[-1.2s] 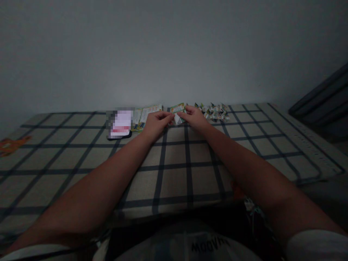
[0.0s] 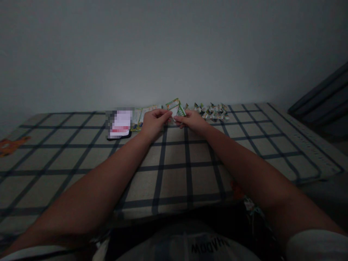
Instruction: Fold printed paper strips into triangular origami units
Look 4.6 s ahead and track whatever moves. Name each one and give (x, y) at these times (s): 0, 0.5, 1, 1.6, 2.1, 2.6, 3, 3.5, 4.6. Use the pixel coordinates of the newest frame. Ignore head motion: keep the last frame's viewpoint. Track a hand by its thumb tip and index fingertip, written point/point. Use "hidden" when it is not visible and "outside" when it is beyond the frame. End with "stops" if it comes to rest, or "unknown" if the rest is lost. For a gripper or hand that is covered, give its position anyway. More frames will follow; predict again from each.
green and white printed paper strip: (176, 110) (176, 110) (175, 112) (177, 113) (178, 113) (176, 110) (174, 107) (174, 108) (167, 111)
left hand: (174, 112)/(171, 116) (174, 112)/(170, 116) (174, 113)/(170, 118) (174, 116)/(170, 120) (176, 114)/(173, 121) (173, 112)/(171, 119) (170, 111)/(169, 117) (171, 111)/(166, 118) (165, 102)/(168, 109)
right hand: (172, 117)/(176, 119) (171, 118)/(176, 120) (173, 115)/(175, 117) (176, 108)/(180, 115) (178, 105)/(181, 113) (172, 113)/(177, 115) (170, 116)/(175, 118) (170, 118)/(176, 120) (175, 119)/(172, 117)

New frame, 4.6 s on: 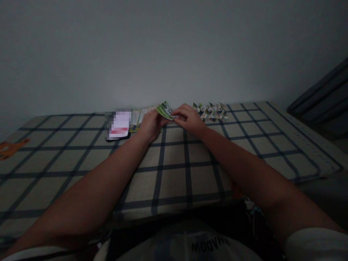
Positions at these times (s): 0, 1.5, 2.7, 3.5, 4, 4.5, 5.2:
green and white printed paper strip: (166, 112) (170, 113) (173, 119) stops
left hand: (164, 103)/(166, 110) (172, 113)/(168, 114) (175, 118)/(171, 117) (175, 117)/(172, 117) (175, 116)/(171, 119) (176, 118)/(172, 120) (174, 115)/(169, 118)
right hand: (173, 119)/(170, 117) (171, 112)/(176, 112) (173, 111)/(176, 113) (173, 111)/(178, 113) (173, 109)/(178, 114) (174, 107)/(180, 114) (170, 110)/(177, 117)

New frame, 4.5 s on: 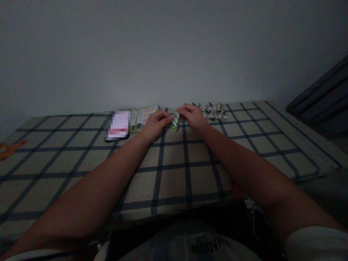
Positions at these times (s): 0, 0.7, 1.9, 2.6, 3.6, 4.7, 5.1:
green and white printed paper strip: (175, 120) (172, 120) (170, 115) (171, 122) (169, 121) (169, 119) (169, 117)
left hand: (176, 118)/(171, 120) (173, 115)/(169, 118) (169, 110)/(165, 114) (173, 114)/(167, 119) (170, 111)/(170, 116) (167, 108)/(169, 108) (168, 108)/(168, 106)
right hand: (174, 107)/(180, 114) (170, 110)/(176, 117) (169, 116)/(173, 119) (170, 120)/(176, 122) (169, 122)/(179, 126) (171, 119)/(178, 124) (170, 117)/(173, 122)

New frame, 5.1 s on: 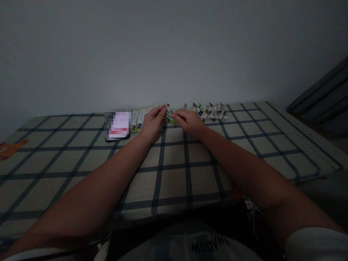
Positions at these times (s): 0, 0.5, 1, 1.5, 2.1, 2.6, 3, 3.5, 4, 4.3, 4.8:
left hand: (169, 109)/(169, 106) (173, 113)/(172, 107) (169, 112)/(173, 115) (171, 114)/(171, 112) (170, 110)/(170, 109) (170, 112)/(170, 108) (172, 115)/(171, 108) (169, 116)/(168, 110) (169, 118)/(169, 111) (170, 118)/(170, 111) (173, 117)/(174, 115)
right hand: (171, 117)/(174, 122) (171, 119)/(171, 120) (178, 113)/(177, 115) (176, 107)/(180, 113) (174, 108)/(180, 117) (173, 109)/(180, 118) (174, 113)/(178, 115) (175, 124)/(173, 121) (175, 123)/(174, 123) (175, 121)/(174, 122) (177, 116)/(178, 119)

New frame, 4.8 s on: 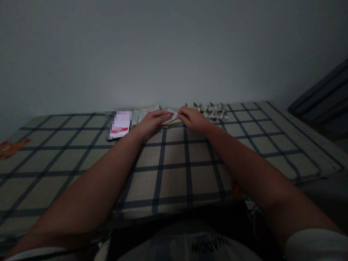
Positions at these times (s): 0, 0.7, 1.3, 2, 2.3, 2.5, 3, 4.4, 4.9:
left hand: (173, 116)/(174, 114) (173, 115)/(173, 114) (175, 117)/(174, 109) (174, 118)/(174, 108) (176, 120)/(174, 108) (174, 117)/(171, 105) (173, 119)/(169, 104) (176, 116)/(173, 116) (175, 116)/(169, 117)
right hand: (177, 116)/(179, 119) (178, 109)/(179, 112) (176, 114)/(176, 118) (175, 114)/(176, 116) (175, 116)/(176, 116) (176, 109)/(175, 110) (177, 109)/(182, 117) (174, 106)/(179, 113) (173, 114)/(181, 121)

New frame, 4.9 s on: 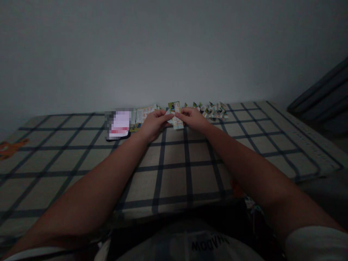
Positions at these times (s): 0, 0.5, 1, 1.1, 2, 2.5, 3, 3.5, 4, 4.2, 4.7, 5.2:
green and white printed paper strip: (176, 116) (178, 120) (179, 123) (179, 122) (175, 114) (172, 114) (170, 113) (167, 111) (167, 111) (168, 111) (170, 111) (171, 112)
left hand: (176, 116)/(169, 117) (177, 119)/(172, 119) (179, 122)/(174, 122) (179, 122)/(173, 122) (175, 115)/(168, 115) (174, 113)/(170, 119) (175, 114)/(172, 118) (172, 110)/(168, 114) (172, 110)/(168, 114) (170, 109)/(167, 114) (163, 104)/(163, 112) (172, 112)/(169, 111)
right hand: (173, 114)/(181, 120) (174, 114)/(179, 117) (174, 113)/(181, 117) (174, 112)/(181, 117) (173, 116)/(179, 120) (172, 118)/(177, 123) (172, 118)/(177, 123) (172, 118)/(175, 123) (173, 118)/(178, 124) (174, 118)/(180, 124) (177, 114)/(180, 115) (176, 108)/(182, 111)

